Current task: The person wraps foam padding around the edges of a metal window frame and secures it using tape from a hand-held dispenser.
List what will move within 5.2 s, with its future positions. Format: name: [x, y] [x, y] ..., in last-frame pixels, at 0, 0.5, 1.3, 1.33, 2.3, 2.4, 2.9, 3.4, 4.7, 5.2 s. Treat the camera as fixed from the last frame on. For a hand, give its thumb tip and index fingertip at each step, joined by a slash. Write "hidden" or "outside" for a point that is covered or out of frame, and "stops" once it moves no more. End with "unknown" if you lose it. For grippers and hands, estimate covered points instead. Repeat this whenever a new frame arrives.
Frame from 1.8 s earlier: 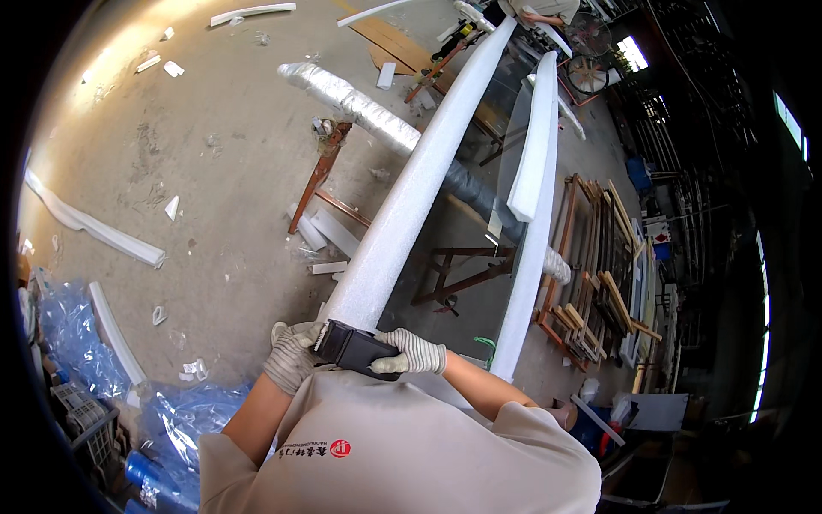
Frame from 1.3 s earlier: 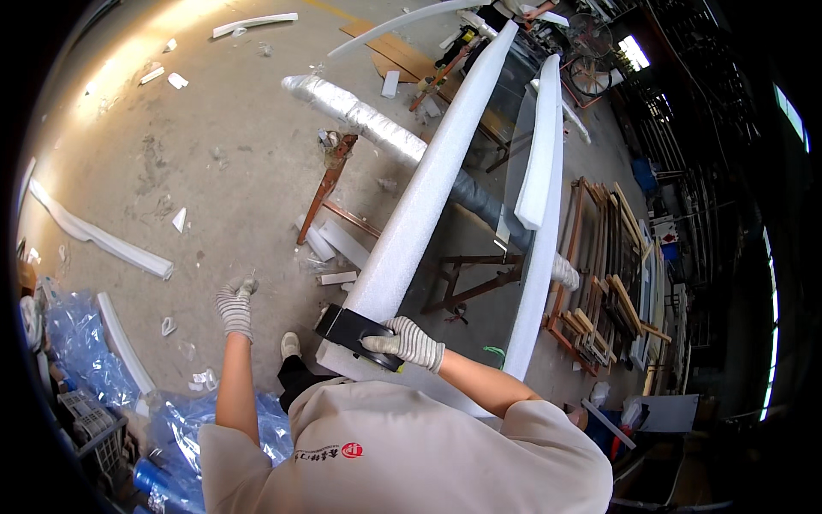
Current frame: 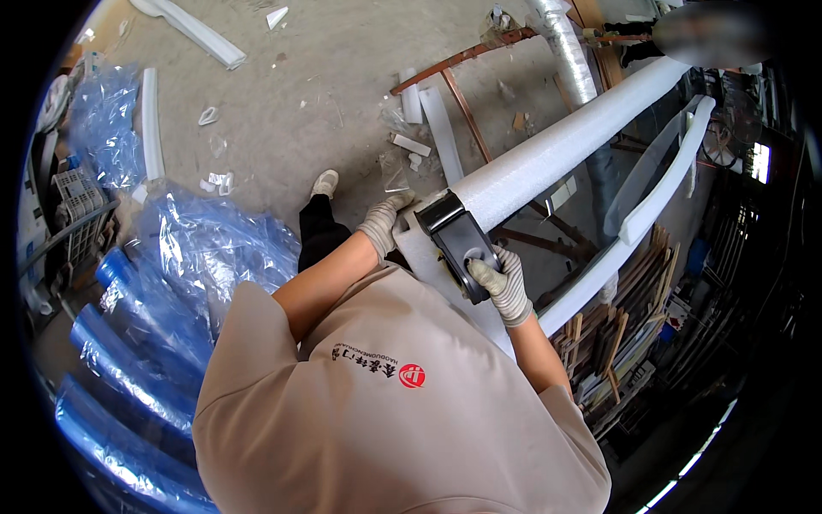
black tape dispenser with yellow roll: [459, 245] [452, 244] [424, 220] [421, 213] [450, 285] [461, 306] [493, 286] [504, 315] [384, 358] [390, 294]
right hand: [470, 263]/[465, 259] [463, 265]/[457, 259] [426, 213]/[418, 223] [418, 205]/[413, 215] [459, 304]/[455, 289] [469, 320]/[463, 310] [481, 273]/[480, 276] [478, 314]/[493, 297] [392, 378]/[390, 355] [368, 317]/[398, 310]

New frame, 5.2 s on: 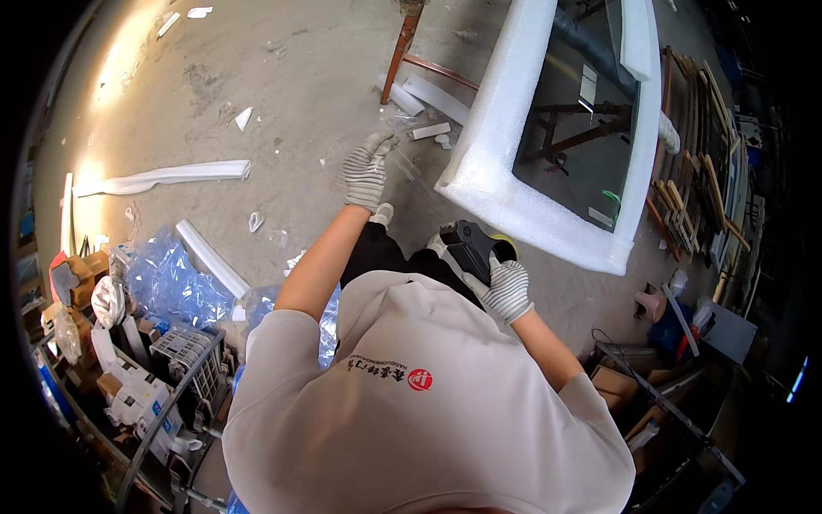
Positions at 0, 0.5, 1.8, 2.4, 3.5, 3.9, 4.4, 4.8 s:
black tape dispenser with yellow roll: [475, 251] [468, 243] [499, 304] [587, 321] [583, 302] [537, 277] [563, 301] [557, 301]
left hand: [392, 143]/[397, 134] [494, 73]/[473, 58] [542, 287]/[525, 282] [621, 256]/[625, 257] [612, 241]/[599, 208] [578, 269]/[579, 257] [578, 270]/[580, 269] [549, 273]/[556, 270]
right hand: [467, 281]/[491, 261] [452, 261]/[480, 259] [496, 316]/[490, 310] [593, 331]/[584, 310] [589, 307]/[587, 307] [551, 282]/[545, 273] [580, 287]/[567, 286] [553, 294]/[548, 299]

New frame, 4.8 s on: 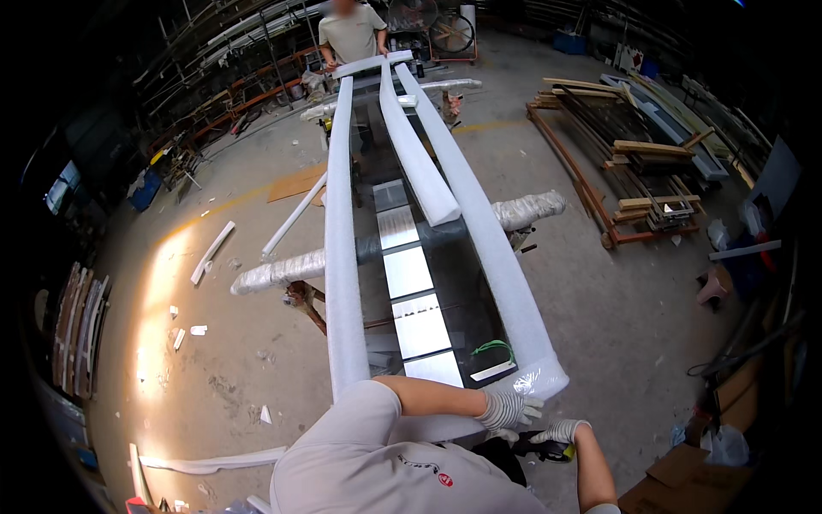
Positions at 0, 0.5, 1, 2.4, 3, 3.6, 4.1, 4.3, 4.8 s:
black tape dispenser with yellow roll: [546, 446] [563, 390] [546, 262] [517, 258] stops
small white cloth: hidden hidden [513, 256] [513, 256] [513, 256] [513, 256] [513, 256] [515, 250] [536, 273]
left hand: [511, 435]/[522, 426] [563, 384]/[554, 379] [555, 378]/[545, 379] [562, 364]/[550, 373] [560, 362]/[550, 370] [557, 364]/[545, 372] [557, 361]/[546, 369] [557, 360]/[546, 367] [563, 294]/[544, 287]
right hand: [532, 446]/[540, 449] [557, 379]/[568, 387] [541, 258]/[549, 262] [501, 250]/[501, 234] [499, 254]/[497, 234] [497, 248]/[496, 227] [523, 259]/[516, 246] [531, 262]/[522, 247] [546, 261]/[543, 261]

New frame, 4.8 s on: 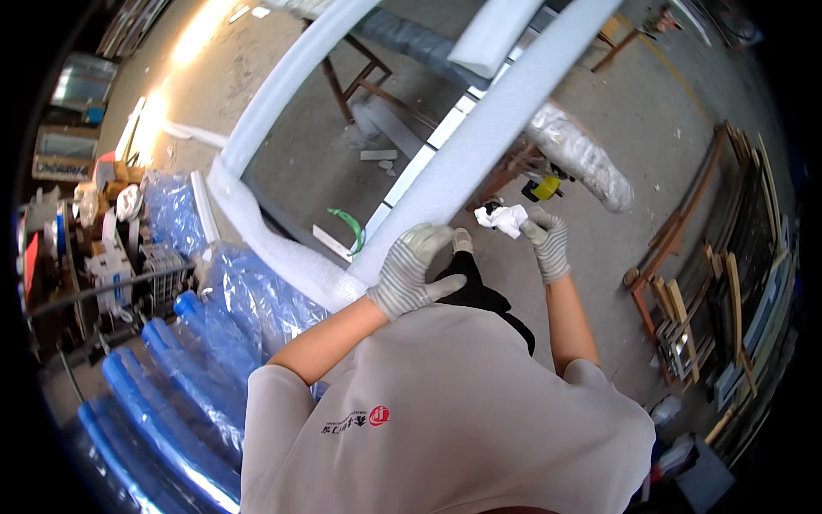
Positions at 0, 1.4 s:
small white cloth: [502, 218] [307, 172]
left hand: [459, 275]/[454, 243] [339, 259]/[294, 252]
right hand: [520, 225]/[520, 221] [307, 185]/[295, 169]

